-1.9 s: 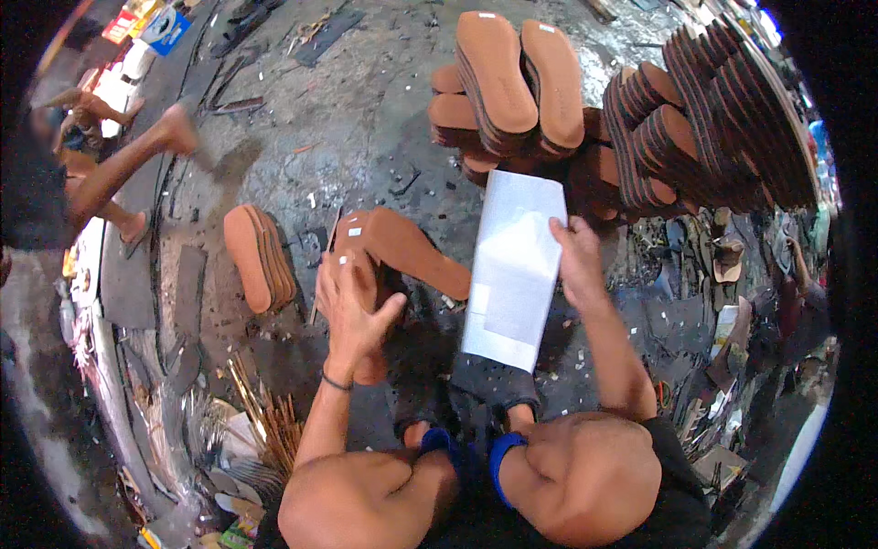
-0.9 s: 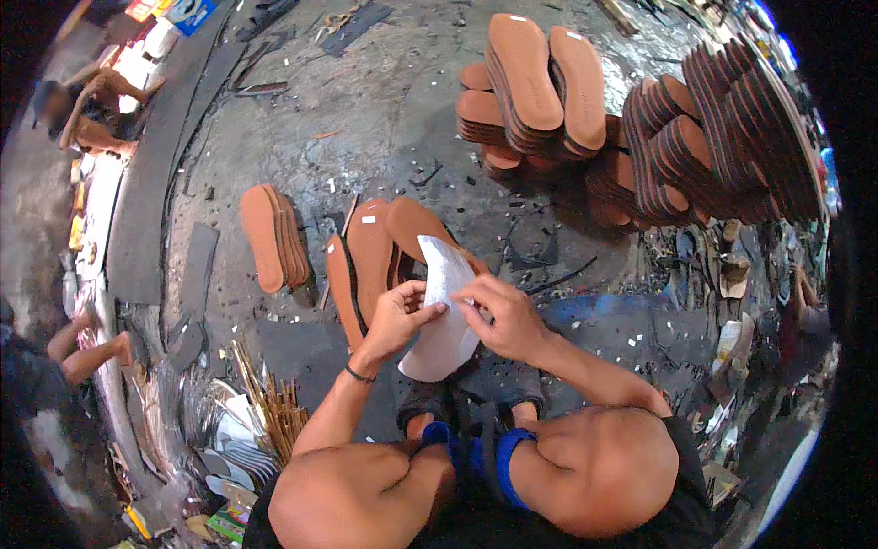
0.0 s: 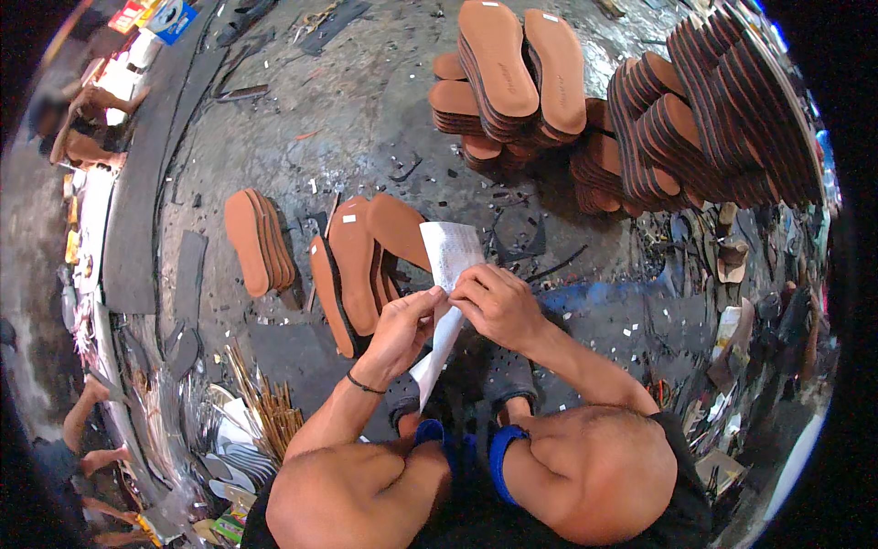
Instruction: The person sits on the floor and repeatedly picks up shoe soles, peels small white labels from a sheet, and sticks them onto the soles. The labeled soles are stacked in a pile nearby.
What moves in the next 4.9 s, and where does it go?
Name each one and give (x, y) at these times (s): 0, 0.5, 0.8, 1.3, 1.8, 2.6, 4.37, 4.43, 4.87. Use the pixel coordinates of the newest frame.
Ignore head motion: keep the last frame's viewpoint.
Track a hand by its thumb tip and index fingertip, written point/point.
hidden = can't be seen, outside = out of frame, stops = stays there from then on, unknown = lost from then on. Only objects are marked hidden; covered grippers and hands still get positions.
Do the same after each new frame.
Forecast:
white label sheet: (447, 288) (467, 297) (503, 316) (509, 366) stops
stack of brown soles: (355, 265) (355, 265) (355, 265) (355, 265) (355, 265) (355, 265) (418, 242) (400, 245) (528, 12)
brown shoe sole: (401, 231) (401, 231) (401, 231) (401, 231) (421, 287) (375, 284) hidden hidden hidden
small white labels: hidden hidden hidden (505, 238) (404, 222) hidden hidden hidden hidden
left hand: (437, 287)/(445, 300) (458, 280)/(469, 292) (501, 298)/(500, 311) (421, 238)/(379, 211) (405, 270)/(388, 234) (332, 250)/(323, 232) (380, 277)/(340, 238) (345, 277)/(314, 249) (238, 239)/(234, 246)
right hand: (460, 303)/(463, 295) (477, 296)/(468, 267) (527, 259)/(527, 235) (519, 247)/(522, 220) (422, 231)/(430, 201) (379, 290)/(377, 257) (435, 290)/(451, 228) (428, 296)/(446, 231) outside/(496, 16)

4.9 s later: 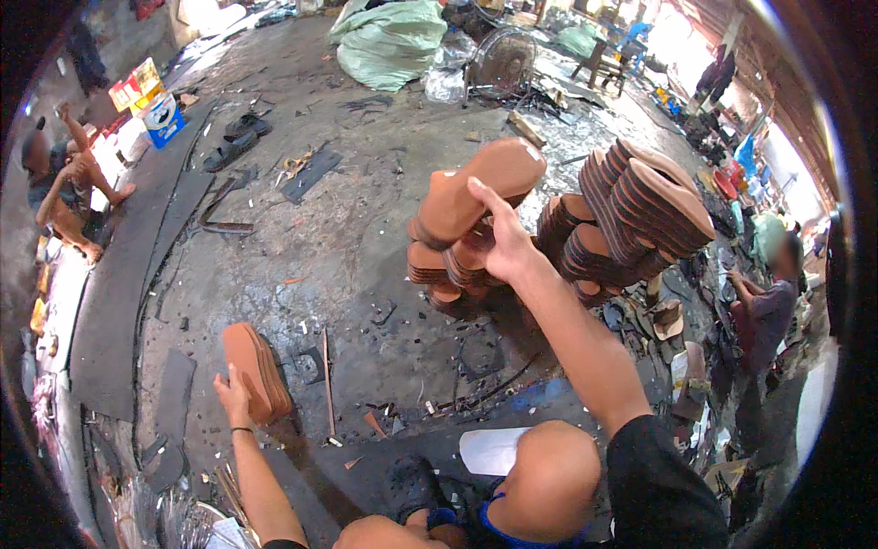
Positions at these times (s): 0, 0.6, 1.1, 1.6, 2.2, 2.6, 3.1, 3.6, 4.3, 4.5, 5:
white label sheet: (491, 450) (491, 450) (491, 450) (491, 450) (510, 444) (452, 385) (440, 406) (445, 409) (434, 421) (438, 418) (436, 407)
stack of brown soles: (257, 371) (279, 356) (414, 392) (430, 405) (423, 360) stops
brown shoe sole: hidden hidden hidden (429, 404) (412, 399) (352, 413) stops
small white labels: hidden hidden (488, 299) (422, 360) (396, 360) (340, 375) stops
left hand: (235, 365)/(227, 372) (285, 357)/(259, 358) (418, 383)/(412, 382) (445, 397)/(404, 363) (426, 394)/(386, 360) (364, 389)/(395, 400) (433, 432)/(413, 394) (430, 428)/(418, 397) (409, 407)/(421, 413) (410, 407)/(424, 415) (411, 404)/(421, 408)
right hand: (476, 184)/(466, 192) (490, 167)/(497, 198) (504, 296)/(486, 304) (428, 355)/(426, 362) (479, 424)/(475, 412) (490, 400)/(487, 394) (455, 409)/(452, 390) (449, 395)/(455, 363) (436, 404)/(434, 396) (431, 406)/(421, 387) (437, 414)/(423, 391)

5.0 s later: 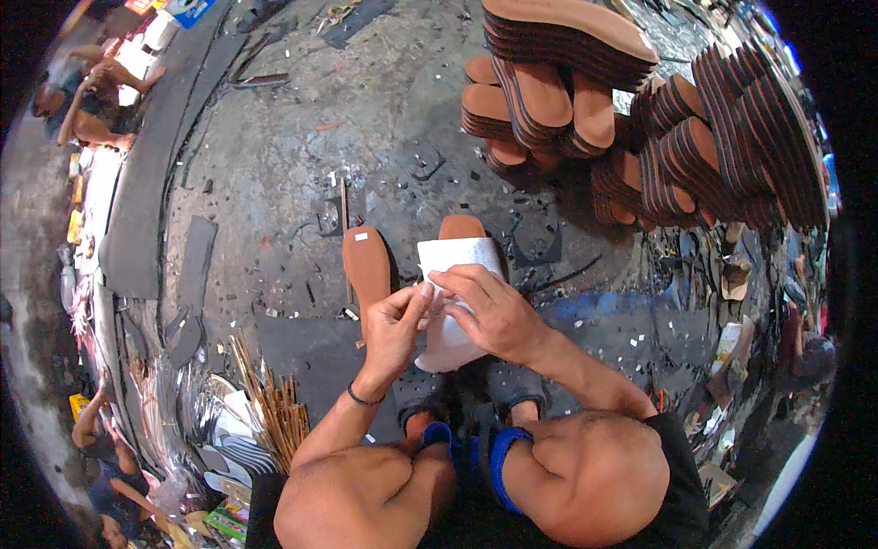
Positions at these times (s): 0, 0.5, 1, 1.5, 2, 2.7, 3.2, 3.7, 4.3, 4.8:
white label sheet: (453, 302) (442, 333) (446, 318) (527, 353) (523, 362) (523, 362) (523, 362) (523, 362) (523, 362) (540, 352)
stack of brown soles: (462, 228) (462, 228) (462, 228) (462, 228) (462, 228) (462, 228) (462, 228) (462, 228) (465, 289) (369, 277)
brown shoe sole: hidden hidden hidden (455, 285) (459, 284) (391, 215) (391, 215) (391, 215) hidden hidden
brown shoe sole: hidden hidden hidden hidden hidden (460, 286) (368, 266) (361, 273) hidden hidden
brown shoe sole: hidden hidden hidden hidden hidden hidden (460, 279) (436, 278) (365, 280) hidden
small white labels: hidden hidden hidden (497, 217) (472, 209) (470, 214) (475, 229) (477, 231) (464, 238) hidden
left hand: (426, 289)/(438, 295) (435, 284)/(443, 290) (447, 285)/(457, 287) (531, 376)/(534, 374) (485, 282)/(452, 228) (475, 285)/(446, 227) (418, 267)/(380, 220) (455, 278)/(416, 223) (477, 284)/(461, 238) (365, 266)/(334, 237)
right hand: (453, 310)/(438, 278) (467, 305)/(453, 279) (466, 296)/(438, 271) (499, 235)/(511, 203) (461, 228)/(483, 198) (463, 230)/(478, 213) (474, 230)/(486, 226) (489, 228)/(487, 235) (497, 240)/(500, 235) (508, 357)/(498, 334)

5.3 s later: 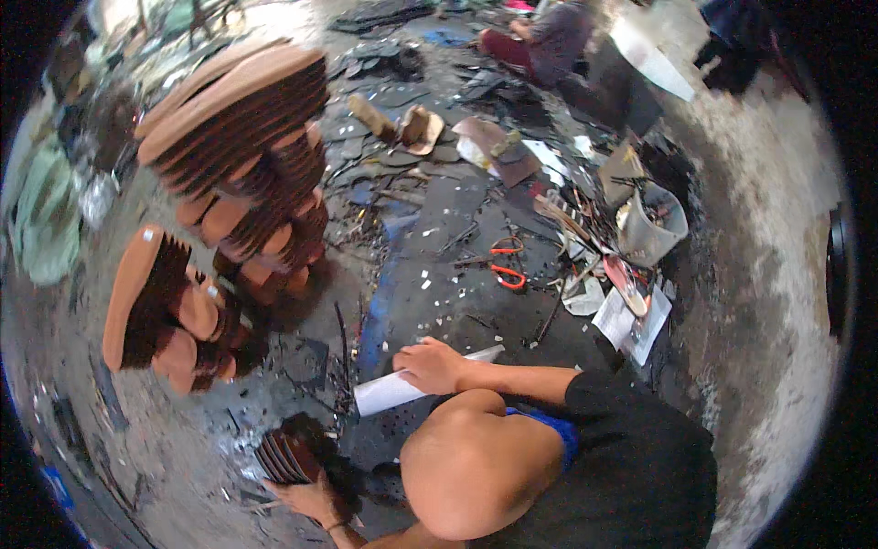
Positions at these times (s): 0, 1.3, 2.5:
stack of brown soles: (288, 457) (266, 435) (266, 435)
left hand: (310, 470)/(257, 482) (254, 445)/(220, 435) (435, 252)/(399, 221)
right hand: (399, 375)/(397, 369) (474, 229)/(483, 214) (456, 187)/(449, 188)

